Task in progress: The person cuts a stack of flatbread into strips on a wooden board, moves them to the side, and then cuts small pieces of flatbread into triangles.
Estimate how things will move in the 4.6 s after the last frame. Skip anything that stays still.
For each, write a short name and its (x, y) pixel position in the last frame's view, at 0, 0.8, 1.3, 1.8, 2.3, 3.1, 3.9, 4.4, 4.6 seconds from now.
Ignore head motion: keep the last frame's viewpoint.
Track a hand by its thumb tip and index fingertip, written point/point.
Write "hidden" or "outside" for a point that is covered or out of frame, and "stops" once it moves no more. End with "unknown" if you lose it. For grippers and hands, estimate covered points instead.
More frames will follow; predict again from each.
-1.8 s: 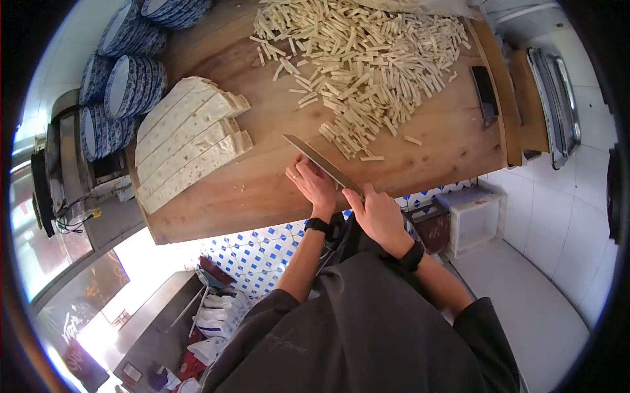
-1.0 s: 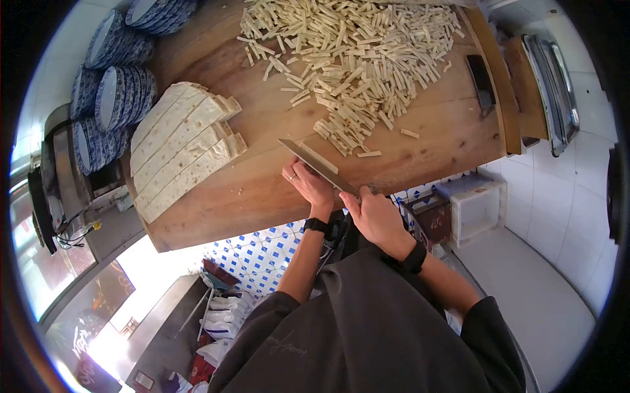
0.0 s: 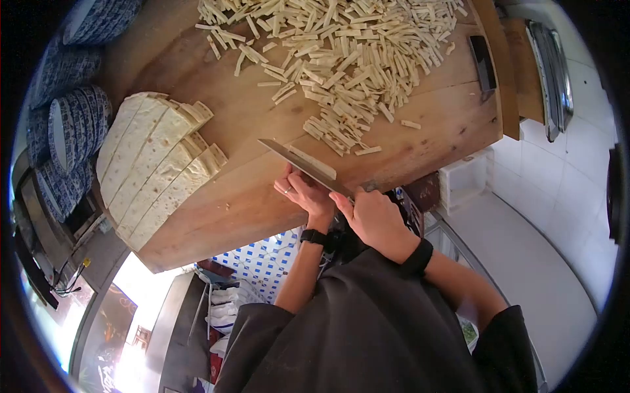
steel cleaver: (303, 165) (284, 161) (275, 164) (288, 146) (352, 168) (341, 191) (316, 196) (325, 197) (326, 199)
narrow stack of flatbread: (311, 164) (317, 166) (311, 165) (304, 164) (318, 176) (312, 181) (314, 179) stops
left hand: (313, 170)/(301, 169) (314, 175)/(302, 177) (310, 188)/(301, 189) (308, 168)/(301, 172) (304, 170)/(300, 174) (303, 176)/(298, 179) (305, 178)/(298, 177) (307, 179)/(300, 178) (310, 180)/(300, 177)
right hand: (334, 195)/(360, 207) (314, 189)/(338, 187) (305, 195)/(329, 184) (315, 185)/(333, 170) (393, 194)/(404, 197) (367, 222)/(382, 213) (349, 233)/(358, 228) (365, 232)/(373, 226) (368, 234)/(376, 227)

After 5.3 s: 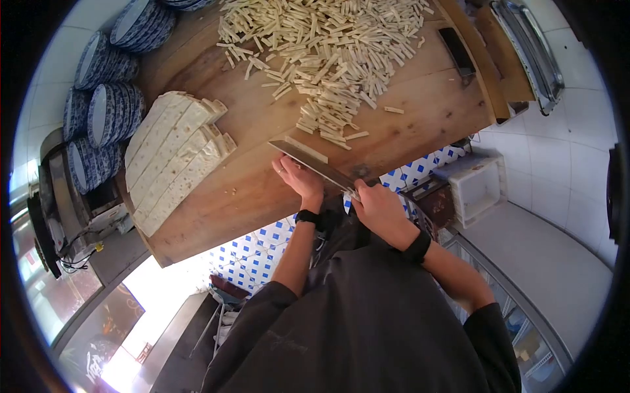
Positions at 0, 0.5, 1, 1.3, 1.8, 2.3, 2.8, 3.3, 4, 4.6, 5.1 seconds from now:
steel cleaver: (312, 164) (312, 161) (307, 158) (302, 154) (288, 148) (287, 149) (283, 140) (294, 136) (313, 168) (303, 163) (305, 162)
right hand: (354, 198)/(360, 189) (353, 196)/(360, 189) (348, 189)/(358, 187) (344, 184)/(353, 185) (328, 173)/(337, 171) (324, 170)/(334, 162) (318, 166)/(329, 162) (327, 158)/(344, 157) (337, 193)/(350, 194) (343, 195)/(355, 192) (348, 192)/(358, 191)

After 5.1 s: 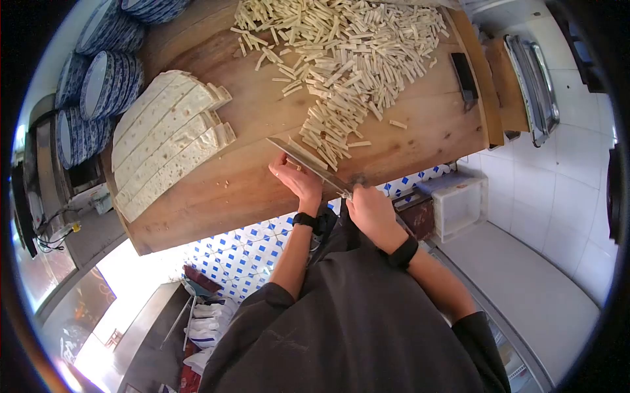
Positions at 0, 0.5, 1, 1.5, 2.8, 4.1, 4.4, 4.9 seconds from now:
steel cleaver: (309, 164) (309, 163) (301, 158) (294, 152) (297, 141) (290, 147) (309, 155) (322, 161)
right hand: (348, 199)/(358, 199) (348, 198)/(358, 198) (340, 193)/(350, 192) (332, 184)/(341, 181) (331, 167)/(343, 169) (330, 178)/(332, 176) (345, 188)/(347, 187) (357, 190)/(363, 189)

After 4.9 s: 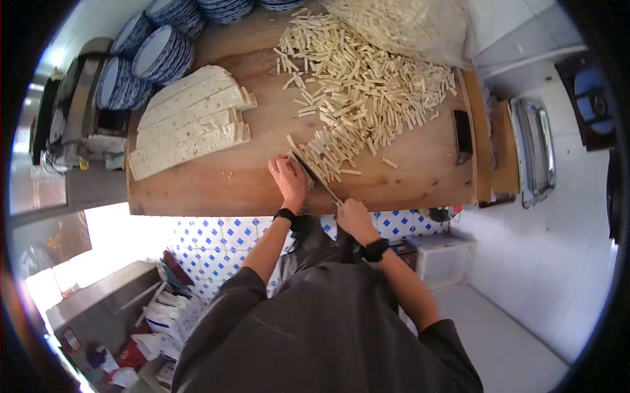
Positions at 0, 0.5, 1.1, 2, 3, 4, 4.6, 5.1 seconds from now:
steel cleaver: (315, 177) (341, 131) (385, 171) (318, 126) (308, 161) (308, 162) stops
bunch of cut flatbread strips: (328, 153) (360, 116) (366, 109) stops
left hand: (291, 162)/(287, 160) (292, 161)/(287, 162) (292, 161)/(288, 161) (291, 161)/(287, 162) (293, 158)/(287, 157) (284, 177)/(283, 178) (284, 173)/(281, 171) (292, 161)/(290, 162)
right hand: (339, 209)/(345, 211) (364, 155)/(379, 157) (415, 184)/(426, 184) (349, 135)/(364, 138) (326, 184)/(338, 194) (326, 192)/(337, 197) stops

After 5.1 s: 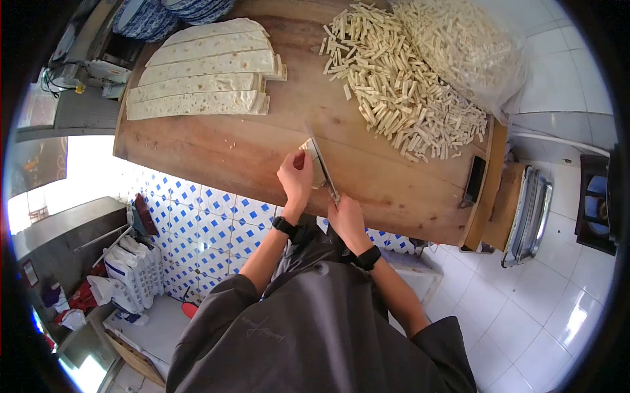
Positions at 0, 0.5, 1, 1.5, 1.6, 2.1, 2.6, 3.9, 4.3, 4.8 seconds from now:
steel cleaver: (322, 165) (322, 167) (315, 160) (337, 170) (336, 177) (314, 174) (315, 171) (316, 170) (319, 172) (317, 167)
right hand: (329, 200)/(337, 205) (331, 202)/(339, 207) (332, 202)/(340, 206) (342, 203)/(348, 208) (344, 206)/(350, 209) (335, 220)/(341, 215) (334, 219)/(342, 219) (336, 217)/(346, 218) (338, 221)/(349, 220) (338, 216)/(345, 218)

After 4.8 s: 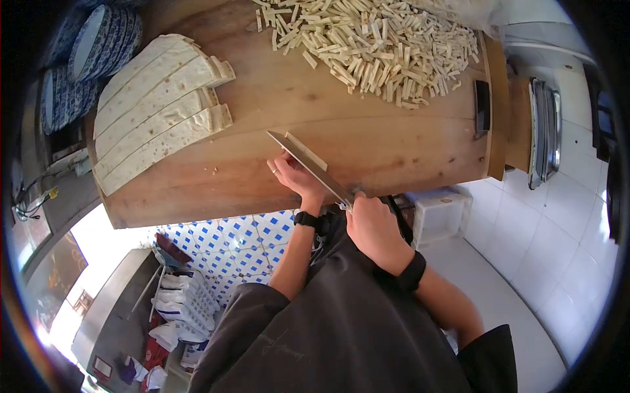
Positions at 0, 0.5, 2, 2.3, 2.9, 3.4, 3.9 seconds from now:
steel cleaver: (309, 166) (299, 154) (280, 143) (290, 139) (315, 153) (301, 146) (326, 159)
narrow stack of flatbread: (305, 154) (305, 154) (301, 167) (297, 157) (296, 156) (298, 158) (304, 157)
right hand: (351, 211)/(359, 210) (342, 198)/(348, 196) (318, 177)/(327, 172) (315, 169)/(326, 168) (342, 190)/(359, 196) (321, 175)/(334, 177) (357, 188)/(372, 193)

